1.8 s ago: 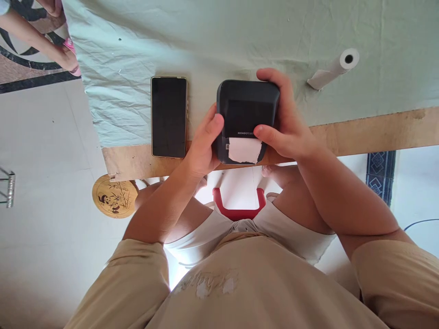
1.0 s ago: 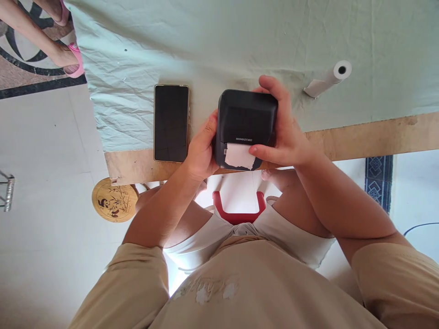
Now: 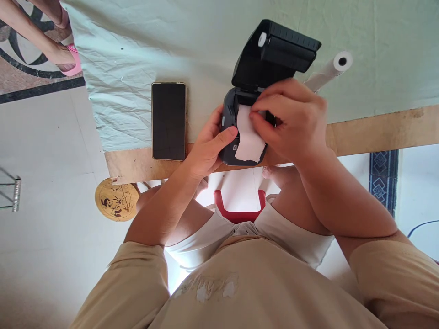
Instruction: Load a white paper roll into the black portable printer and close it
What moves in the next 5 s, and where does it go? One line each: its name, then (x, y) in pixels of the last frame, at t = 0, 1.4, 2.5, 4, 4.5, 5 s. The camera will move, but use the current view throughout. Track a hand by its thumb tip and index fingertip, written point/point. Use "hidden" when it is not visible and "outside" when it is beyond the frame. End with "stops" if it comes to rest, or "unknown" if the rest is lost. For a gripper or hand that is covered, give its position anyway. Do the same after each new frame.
black portable printer: (248, 125) (246, 123) (247, 122) (247, 121) (246, 121) (241, 119)
white paper roll with wide black core: (250, 122) (297, 99) (292, 89) stops
white paper roll with narrow core: (330, 71) (330, 71) (327, 71) (261, 105) (250, 115) (241, 120)
left hand: (237, 124)/(239, 108) (230, 120)/(238, 106) (232, 119)/(239, 109) (234, 121)/(238, 105) (235, 120)/(238, 106) (239, 132)/(231, 109)
right hand: (258, 112)/(254, 116) (279, 105)/(292, 89) (321, 92)/(328, 52) (262, 117)/(260, 108) (257, 121)/(251, 126) (242, 145)/(244, 149)

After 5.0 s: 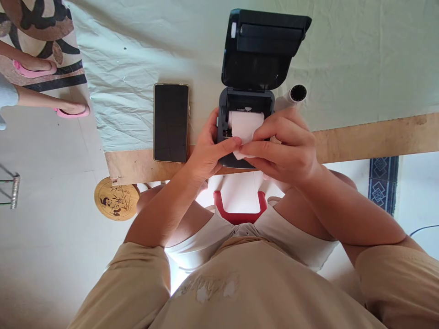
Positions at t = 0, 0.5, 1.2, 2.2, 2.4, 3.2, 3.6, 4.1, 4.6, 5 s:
left hand: (243, 137)/(235, 113) (242, 137)/(234, 115) (246, 153)/(230, 95) (223, 122)/(236, 107) (226, 124)/(236, 109) (231, 124)/(235, 108) (212, 109)/(234, 110) (212, 108)/(239, 114) (212, 110)/(235, 111) (212, 109)/(235, 110)
right hand: (245, 149)/(247, 153) (248, 144)/(254, 129) (278, 122)/(282, 103) (256, 144)/(271, 79) (258, 143)/(266, 78) (255, 139)/(265, 81) (274, 128)/(269, 81) (264, 133)/(267, 86) (257, 143)/(264, 84) (254, 145)/(263, 82)

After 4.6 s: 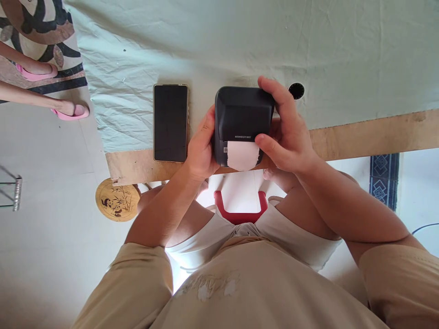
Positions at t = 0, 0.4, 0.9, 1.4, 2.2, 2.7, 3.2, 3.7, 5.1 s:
black portable printer: (243, 126) (244, 125) (250, 126) (250, 128) (249, 127) (253, 126) (252, 127) (252, 127) (244, 124)
white paper roll with wide black core: (295, 92) (295, 92) (295, 92) (295, 92) (295, 92) (295, 92) (295, 92) (295, 92) (309, 87)
white paper roll with narrow core: hidden hidden (248, 135) (252, 128) (313, 106) (352, 93) (336, 81) (326, 85) hidden
left hand: (210, 110)/(233, 111) (211, 109)/(233, 109) (225, 116)/(241, 103) (241, 131)/(245, 106) (237, 126)/(241, 106) (240, 124)/(245, 111) (239, 126)/(243, 106) (241, 127)/(245, 108) (230, 122)/(235, 105)
right hand: (256, 142)/(261, 83) (252, 143)/(261, 81) (275, 121)/(281, 91) (265, 119)/(260, 118) unknown

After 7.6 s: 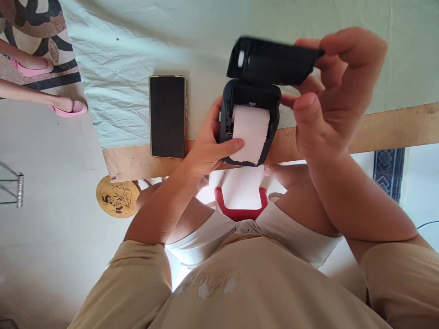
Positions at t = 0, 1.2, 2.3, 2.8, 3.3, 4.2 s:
left hand: (248, 141)/(235, 97) (233, 119)/(236, 99) (211, 102)/(235, 103) (210, 100)/(239, 100) (208, 102)/(229, 100) (232, 112)/(241, 100)
right hand: (295, 109)/(314, 47) (263, 127)/(265, 73) (273, 119)/(267, 72) (267, 128)/(263, 67) (257, 138)/(262, 66) (308, 79)/(310, 91)

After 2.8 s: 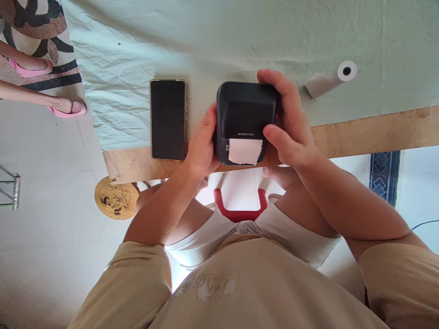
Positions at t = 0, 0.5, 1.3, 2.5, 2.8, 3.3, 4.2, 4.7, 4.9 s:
white paper roll with wide black core: hidden hidden (249, 119) (322, 87) (299, 103) (288, 96) stops
white paper roll with narrow core: (332, 80) (332, 80) (332, 80) (332, 80) (332, 80) (332, 80) (330, 77) (365, 51) (373, 56)
left hand: (211, 104)/(239, 104) (209, 106)/(229, 105) (232, 116)/(241, 105) (230, 114)/(238, 100) (229, 115)/(240, 103) stops
right hand: (266, 132)/(262, 74) (256, 141)/(261, 72) (304, 87)/(307, 98) (336, 75)/(300, 79) (276, 108)/(291, 112) (278, 110)/(285, 83) (315, 99)/(326, 62) (313, 84)/(304, 62) (363, 61)/(375, 11)

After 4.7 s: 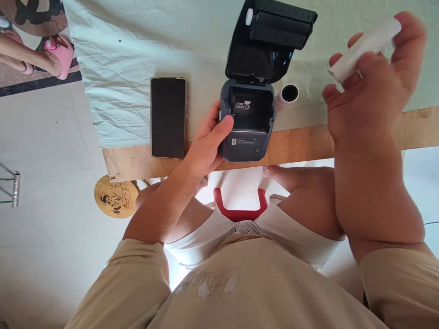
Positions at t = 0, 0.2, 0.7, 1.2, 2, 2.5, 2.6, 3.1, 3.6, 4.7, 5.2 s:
white paper roll with narrow core: (365, 48) (373, 54) (260, 103) (252, 115) (246, 123) (248, 123) (249, 123) (247, 131) hidden hidden hidden
left hand: (231, 114)/(241, 103) (231, 114)/(240, 102) (234, 115)/(240, 102) (237, 116)/(240, 103) (239, 135)/(234, 101) (243, 143)/(232, 91) (245, 144)/(221, 83) (248, 151)/(212, 75) (233, 131)/(214, 76) (222, 121)/(232, 101) (206, 102)/(237, 104)
right hand: (313, 82)/(304, 60) (364, 60)/(376, 9) (259, 122)/(254, 89) (262, 117)/(252, 122) (293, 100)/(308, 65) (281, 107)/(277, 88) (279, 108)/(276, 91) (268, 116)/(262, 107) (265, 123)/(257, 117) (256, 139)/(254, 93) (262, 128)/(257, 86)

